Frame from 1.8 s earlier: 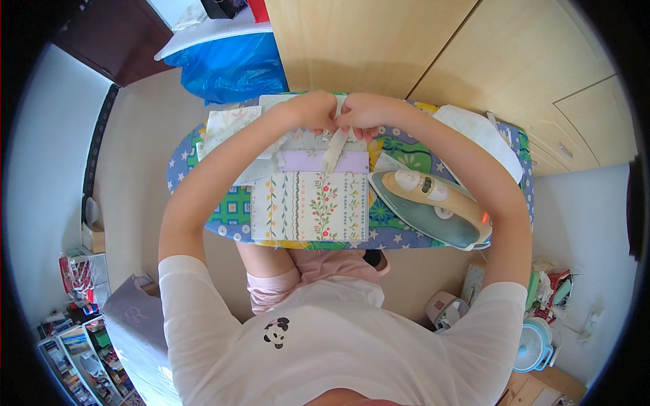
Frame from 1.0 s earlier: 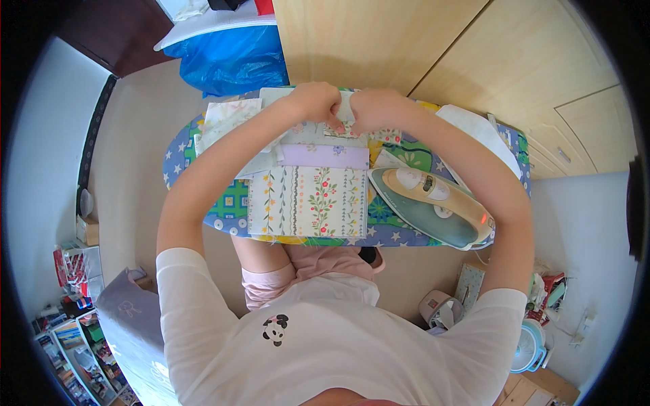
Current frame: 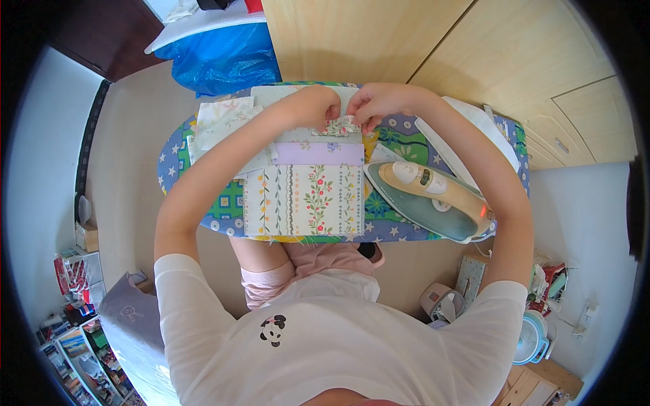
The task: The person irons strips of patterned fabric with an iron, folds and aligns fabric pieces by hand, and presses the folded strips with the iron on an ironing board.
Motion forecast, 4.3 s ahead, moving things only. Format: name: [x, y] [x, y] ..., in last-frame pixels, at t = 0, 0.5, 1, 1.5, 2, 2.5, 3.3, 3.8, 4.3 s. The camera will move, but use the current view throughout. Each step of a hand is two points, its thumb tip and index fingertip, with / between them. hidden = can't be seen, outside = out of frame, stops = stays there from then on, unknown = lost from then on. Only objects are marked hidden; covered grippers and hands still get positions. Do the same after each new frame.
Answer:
left hand: [321, 132]/[330, 119] [326, 134]/[328, 123] [326, 136]/[321, 129] [325, 131]/[319, 120] [337, 117]/[330, 124] [339, 114]/[340, 119] [333, 119]/[335, 113] [335, 121]/[338, 114] [332, 126]/[338, 117]
right hand: [350, 124]/[352, 126] [352, 129]/[359, 126] [350, 123]/[363, 125] [357, 123]/[364, 124] [351, 120]/[363, 121] [351, 117]/[346, 110] [355, 117]/[353, 113] [352, 123]/[353, 116] [347, 127]/[349, 122]

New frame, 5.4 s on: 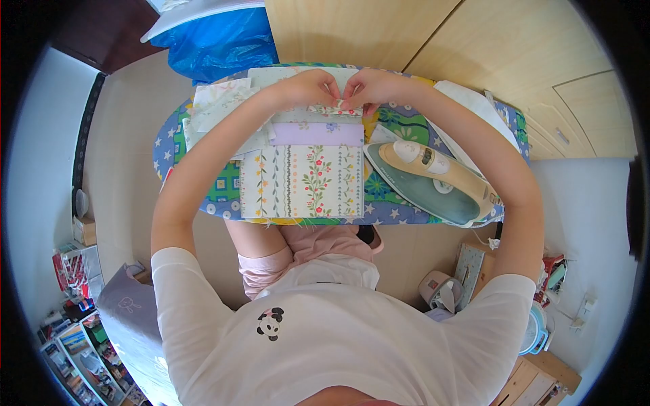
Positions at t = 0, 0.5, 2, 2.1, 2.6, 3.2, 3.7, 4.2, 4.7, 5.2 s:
red floral fabric strip: [336, 109] [340, 102] [343, 70] [343, 70] [349, 73] [345, 82] [346, 76] [365, 90] [356, 84] [356, 104]
left hand: [336, 106]/[336, 101] [333, 121]/[341, 95] [327, 97]/[335, 81] [326, 96]/[334, 81] [322, 86]/[326, 73] [324, 89]/[327, 77] [335, 100]/[340, 82] [330, 98]/[336, 89] [328, 93]/[334, 80] [329, 89]/[340, 78]
right hand: [341, 108]/[349, 107] [343, 101]/[345, 104] [356, 68]/[341, 74] [358, 68]/[343, 75] [363, 72]/[339, 72] [359, 79]/[342, 87] [368, 74]/[346, 82] [375, 86]/[355, 91] [370, 81]/[348, 87] [369, 102]/[357, 104]

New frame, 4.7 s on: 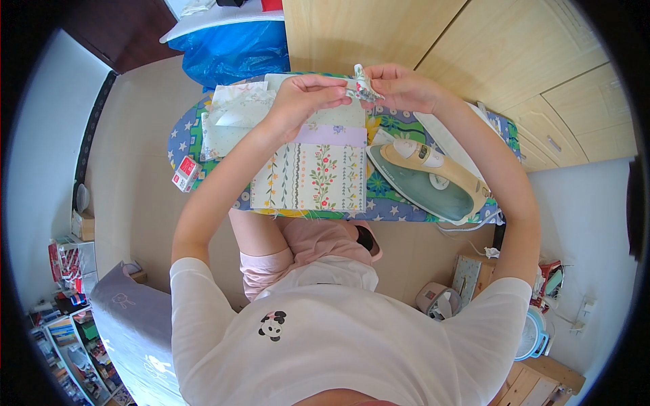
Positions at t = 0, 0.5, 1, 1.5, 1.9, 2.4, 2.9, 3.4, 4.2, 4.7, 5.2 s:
red floral fabric strip: [363, 86] [362, 103] [375, 105] [382, 100] [356, 92] [357, 87] [351, 98] [349, 106] [345, 116] stops
left hand: [339, 93]/[344, 84] [340, 90]/[349, 82] [331, 91]/[337, 86] [321, 87]/[329, 86] [332, 93]/[335, 87] [336, 95]/[341, 89] [334, 88]/[341, 88] [343, 101]/[339, 99] [333, 115]/[336, 110] stops
right hand: [375, 82]/[356, 88] [374, 100]/[363, 102] [375, 99]/[374, 101] [390, 97]/[377, 92] [371, 91]/[366, 97] [373, 84]/[369, 90] [367, 93]/[372, 97] [359, 109]/[359, 110] [354, 123]/[360, 116] stops

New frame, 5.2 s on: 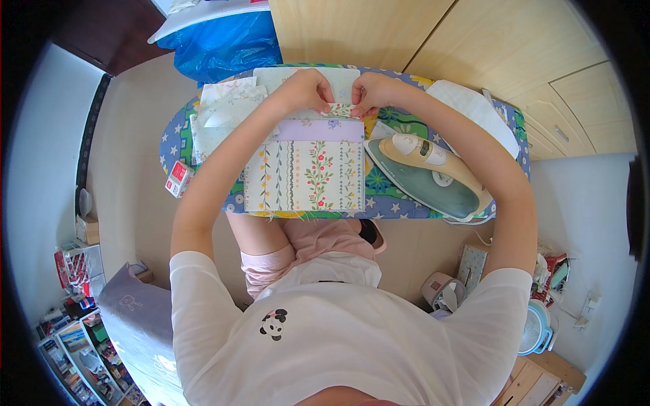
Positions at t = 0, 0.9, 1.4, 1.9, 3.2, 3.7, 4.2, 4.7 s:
green and cream steam iron: [429, 174] [429, 174] [429, 174] [429, 174] [426, 144] [410, 138] stops
left hand: [324, 111]/[328, 104] [338, 136]/[342, 113] [346, 136]/[354, 115] [345, 133]/[359, 112] [333, 131]/[346, 114] [334, 130]/[341, 115] [330, 137]/[333, 112] [342, 135]/[338, 114]
right hand: [350, 118]/[358, 108] [355, 117]/[358, 111] [407, 85]/[406, 81] [501, 162]/[501, 151] [435, 139]/[445, 113] [413, 132]/[424, 105] stops

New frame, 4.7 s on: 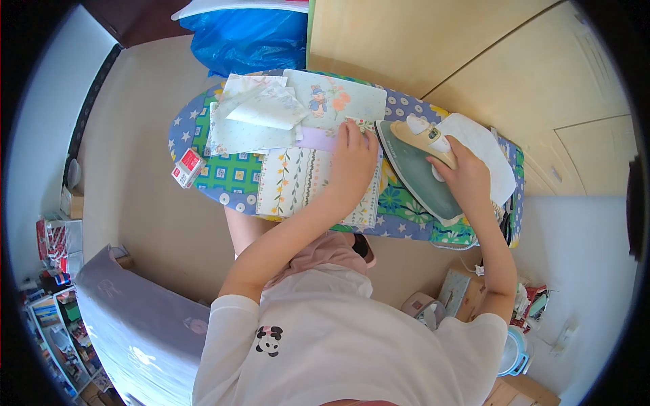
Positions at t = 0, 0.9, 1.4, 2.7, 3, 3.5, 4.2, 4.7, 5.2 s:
green and cream steam iron: [422, 165] [455, 140] [405, 121] [457, 140] [446, 188] [433, 187] [486, 182] [479, 181] [483, 185]
white leaf-print fabric strip: [398, 154] [398, 154] [398, 154] [398, 154] [398, 154] [398, 154] [429, 185] [424, 200] [415, 197]
left hand: [363, 151]/[363, 130] [364, 155]/[365, 135] [350, 164]/[353, 141] [335, 163]/[336, 136] [364, 153]/[377, 128] [379, 175]/[392, 154] [411, 200]/[428, 188] [404, 188]/[424, 178] [397, 182]/[414, 172]
right hand: [430, 159]/[446, 139] [477, 137]/[480, 109] [429, 115]/[423, 90] [475, 139]/[483, 115] [461, 191]/[476, 165] [445, 189]/[462, 167] [498, 174]/[510, 161] [499, 179]/[515, 166] [438, 216]/[447, 199]

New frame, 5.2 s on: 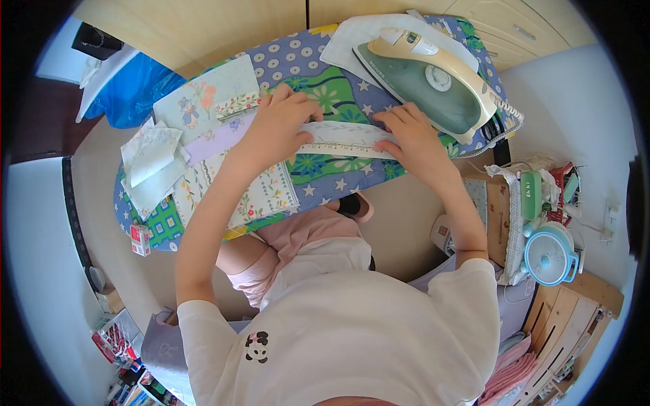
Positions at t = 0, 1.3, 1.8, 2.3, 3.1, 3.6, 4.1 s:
white leaf-print fabric strip: [343, 139] [341, 147] [344, 146] [353, 146] [332, 151] [303, 160] [298, 160]
left hand: [305, 139]/[317, 117] [305, 166]/[313, 149] [303, 167]/[309, 155] [310, 182]/[334, 152] [349, 206]/[329, 163] [347, 201]/[328, 163] [340, 196]/[324, 162]
right hand: [381, 147]/[380, 122] [392, 171]/[383, 150] [396, 172]/[389, 153] [393, 179]/[394, 156] [385, 186]/[384, 162] [356, 186]/[349, 168] [356, 184]/[348, 165]

